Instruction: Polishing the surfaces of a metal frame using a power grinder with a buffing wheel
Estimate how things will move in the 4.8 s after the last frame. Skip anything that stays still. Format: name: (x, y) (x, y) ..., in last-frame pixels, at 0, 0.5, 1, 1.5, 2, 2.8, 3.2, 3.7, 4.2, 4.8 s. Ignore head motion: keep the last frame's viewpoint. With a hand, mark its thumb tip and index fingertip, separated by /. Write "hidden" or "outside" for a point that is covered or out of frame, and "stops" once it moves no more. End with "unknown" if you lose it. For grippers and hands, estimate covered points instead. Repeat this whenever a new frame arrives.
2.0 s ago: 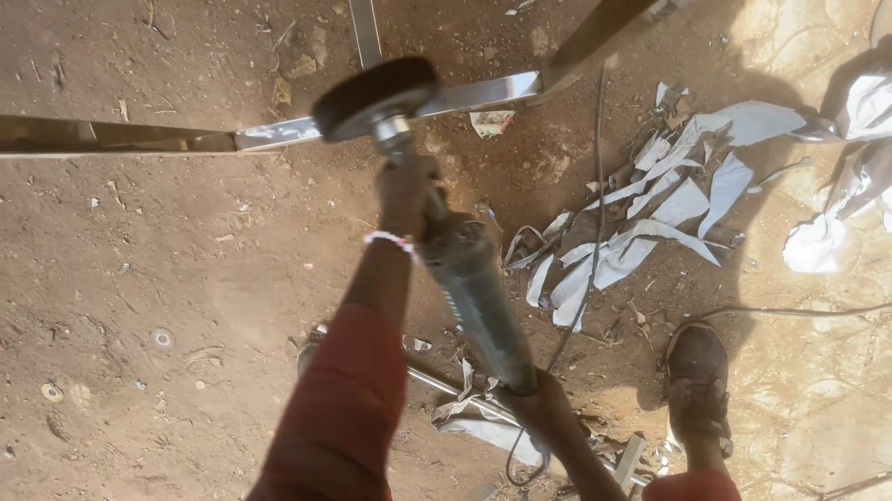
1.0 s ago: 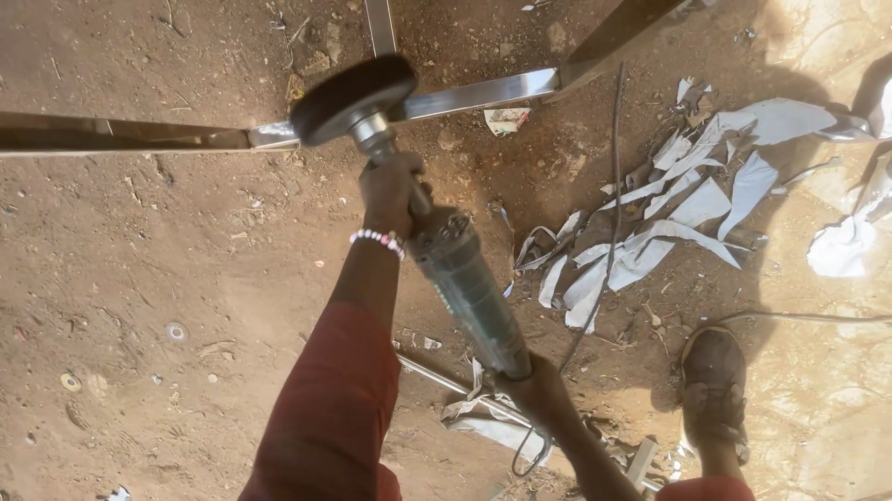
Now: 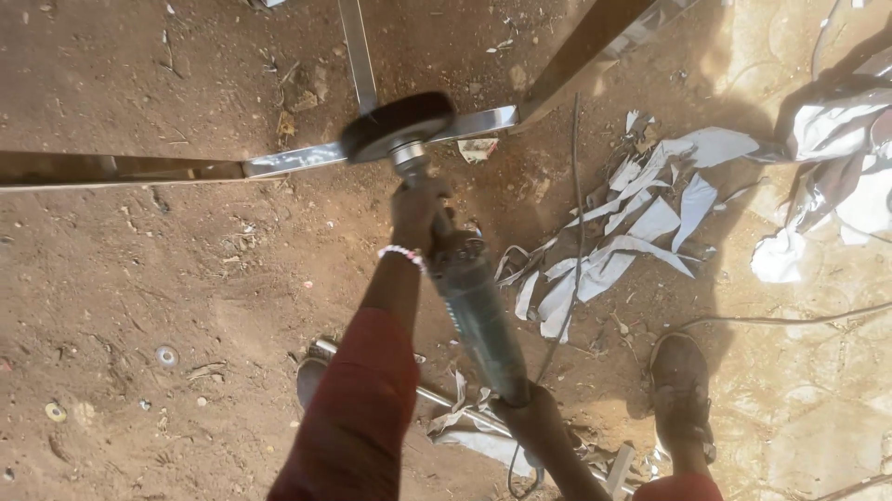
green power grinder with buffing wheel: (460, 267) (361, 439) outside hidden (122, 441) outside outside hidden outside hidden
left hand: (450, 192)/(442, 186) (301, 372)/(294, 373) unknown
right hand: (494, 412)/(499, 411) (492, 489)/(487, 470) outside unknown

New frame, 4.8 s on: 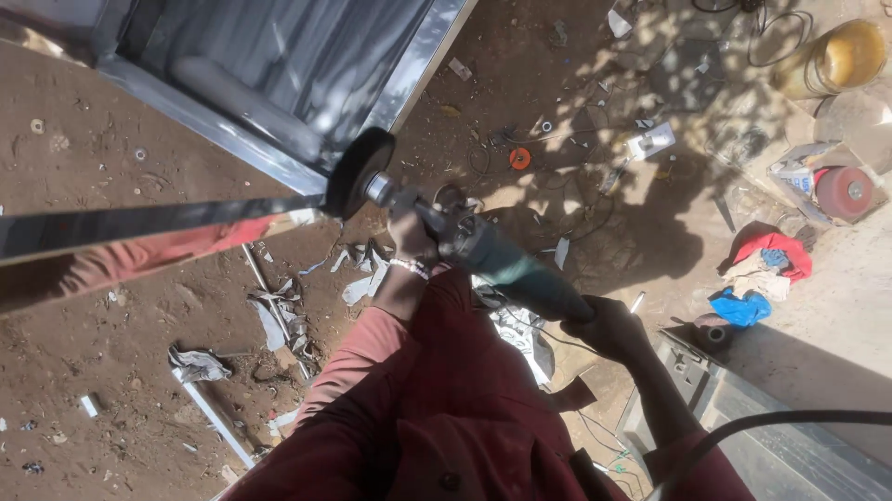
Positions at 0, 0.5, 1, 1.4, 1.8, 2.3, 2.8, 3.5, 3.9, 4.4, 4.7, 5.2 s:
green power grinder with buffing wheel: (467, 241) (486, 184) (523, 118) (470, 26) outside outside outside outside outside outside outside outside
left hand: (451, 203)/(438, 204) (432, 136)/(425, 153) (472, 73)/(462, 85) (399, 18)/(398, 24) outside outside outside outside outside outside outside outside
right hand: (570, 330)/(578, 314) (606, 246)/(604, 232) (664, 161)/(665, 151) (614, 60)/(612, 54) (489, 32)/(493, 33) (513, 0)/outside outside outside outside outside outside outside

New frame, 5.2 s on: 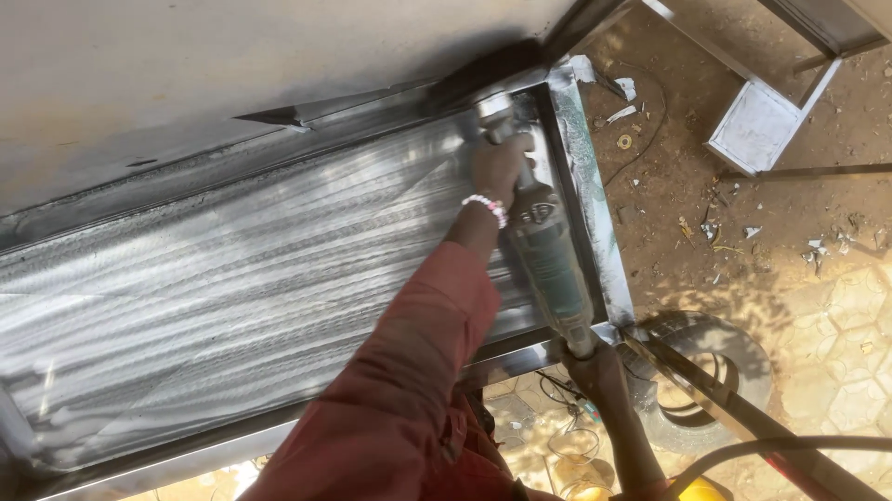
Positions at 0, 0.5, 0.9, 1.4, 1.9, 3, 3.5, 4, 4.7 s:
green power grinder with buffing wheel: (537, 221) (493, 234) (510, 229) (551, 223) (415, 248) (157, 324) (51, 358) outside (41, 363)
left hand: (533, 149)/(525, 148) (487, 157)/(475, 153) (500, 154)/(487, 150) (536, 150)/(526, 147) (401, 176)/(392, 170) (130, 259)/(137, 242) (16, 295)/(16, 282) outside outside
right hand: (555, 354)/(567, 356) (535, 363)/(543, 355) (554, 350)/(571, 337) (564, 351)/(579, 347) (462, 376)/(467, 382) (207, 462)/(216, 451) (120, 487)/(131, 480) (97, 499)/(109, 488) (136, 489)/(139, 478)

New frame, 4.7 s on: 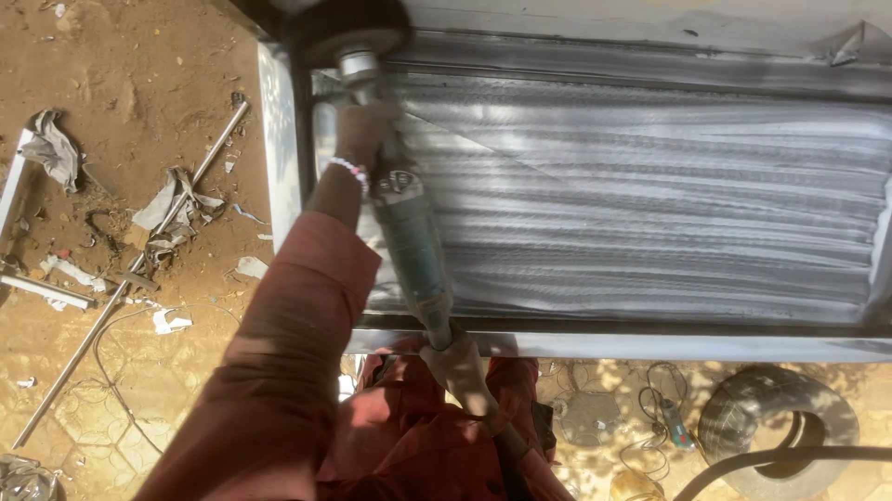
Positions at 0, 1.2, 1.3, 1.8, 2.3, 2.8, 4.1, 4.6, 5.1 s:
green power grinder with buffing wheel: (400, 195) (483, 213) (447, 207) (482, 205) (443, 195) (404, 190) (741, 205) outside (725, 216)
left hand: (399, 116)/(390, 112) (495, 131)/(486, 122) (455, 126)/(445, 118) (500, 136)/(493, 131) (471, 121)/(457, 121) (379, 117)/(385, 117) (796, 139)/(752, 127) outside (769, 132)/(746, 119)
right hand: (427, 351)/(425, 342) (472, 361)/(482, 359) (454, 355)/(461, 347) (467, 355)/(478, 348) (423, 355)/(429, 348) (447, 349)/(452, 324) (733, 352)/(728, 343) (806, 363)/(815, 357) (712, 347)/(708, 339)

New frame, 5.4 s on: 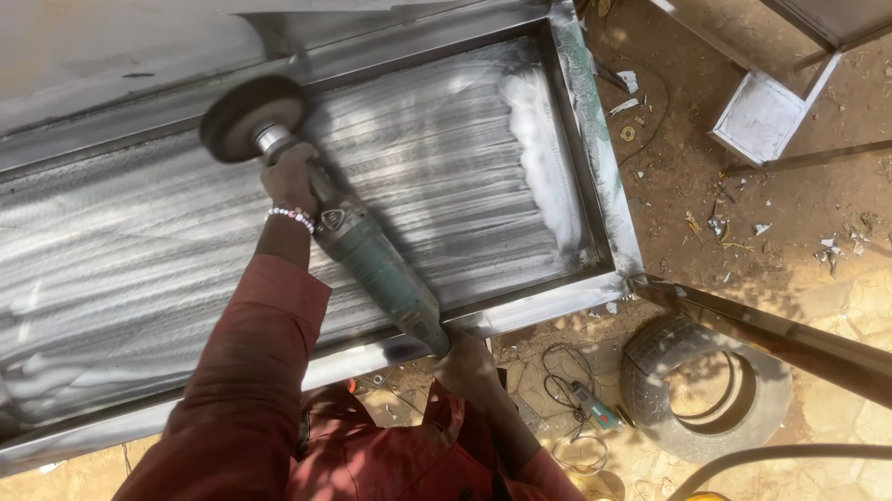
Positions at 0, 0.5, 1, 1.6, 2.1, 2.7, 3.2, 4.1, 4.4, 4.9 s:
green power grinder with buffing wheel: (346, 231) (475, 177) (362, 212) (244, 245) (478, 192) (566, 169) (442, 249) (483, 184) (383, 206) (148, 261)
left hand: (323, 154)/(304, 160) (468, 92)/(456, 90) (342, 125)/(337, 126) (209, 152)/(190, 151) (479, 101)/(448, 98) (584, 62)/(559, 70) (427, 154)/(419, 152) (467, 101)/(462, 99) (350, 123)/(353, 124) (122, 174)/(128, 178)
right hand: (435, 364)/(437, 343) (481, 349)/(484, 343) (390, 367)/(403, 351) (313, 393)/(322, 374) (485, 340)/(488, 332) (536, 326)/(545, 330) (491, 397)/(498, 390) (502, 348)/(503, 339) (423, 360)/(431, 353) (203, 415)/(213, 413)

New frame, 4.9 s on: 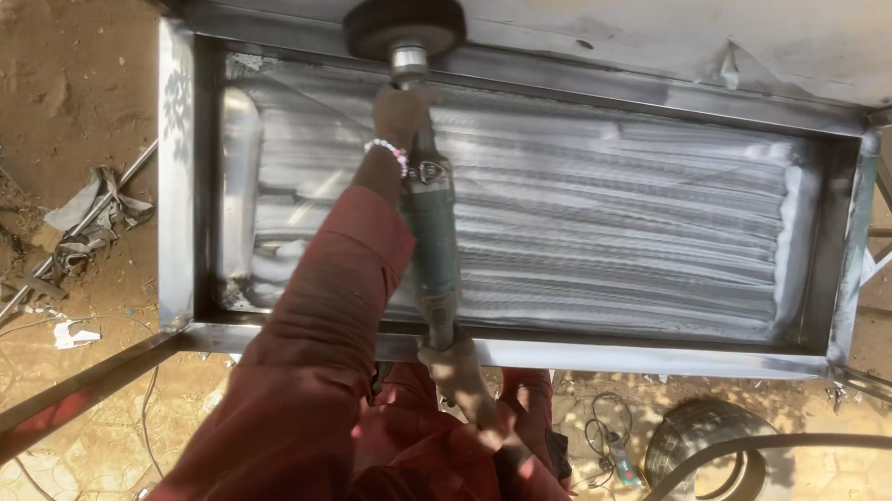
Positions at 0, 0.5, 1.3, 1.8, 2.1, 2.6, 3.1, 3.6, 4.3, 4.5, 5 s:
green power grinder with buffing wheel: (428, 184) (393, 171) (310, 163) (373, 176) (547, 209) (659, 238) (734, 221) (674, 216) (493, 198) (444, 190) (536, 198)
left hand: (441, 95)/(416, 97) (387, 107)/(383, 97) (304, 70)/(288, 69) (353, 89)/(368, 81) (558, 119)/(522, 120) (684, 155)/(664, 154) (781, 143)/(743, 149) (708, 138)/(684, 141) (515, 110)/(501, 108) (457, 96)/(444, 94) (552, 116)/(532, 113)
right hand: (422, 347)/(431, 348) (401, 355)/(403, 353) (334, 344)/(343, 338) (401, 348)/(407, 342) (529, 374)/(533, 356) (656, 387)/(647, 369) (678, 366)/(685, 361) (623, 358)/(628, 353) (470, 348)/(480, 352) (444, 342)/(453, 343) (527, 356)/(527, 353)

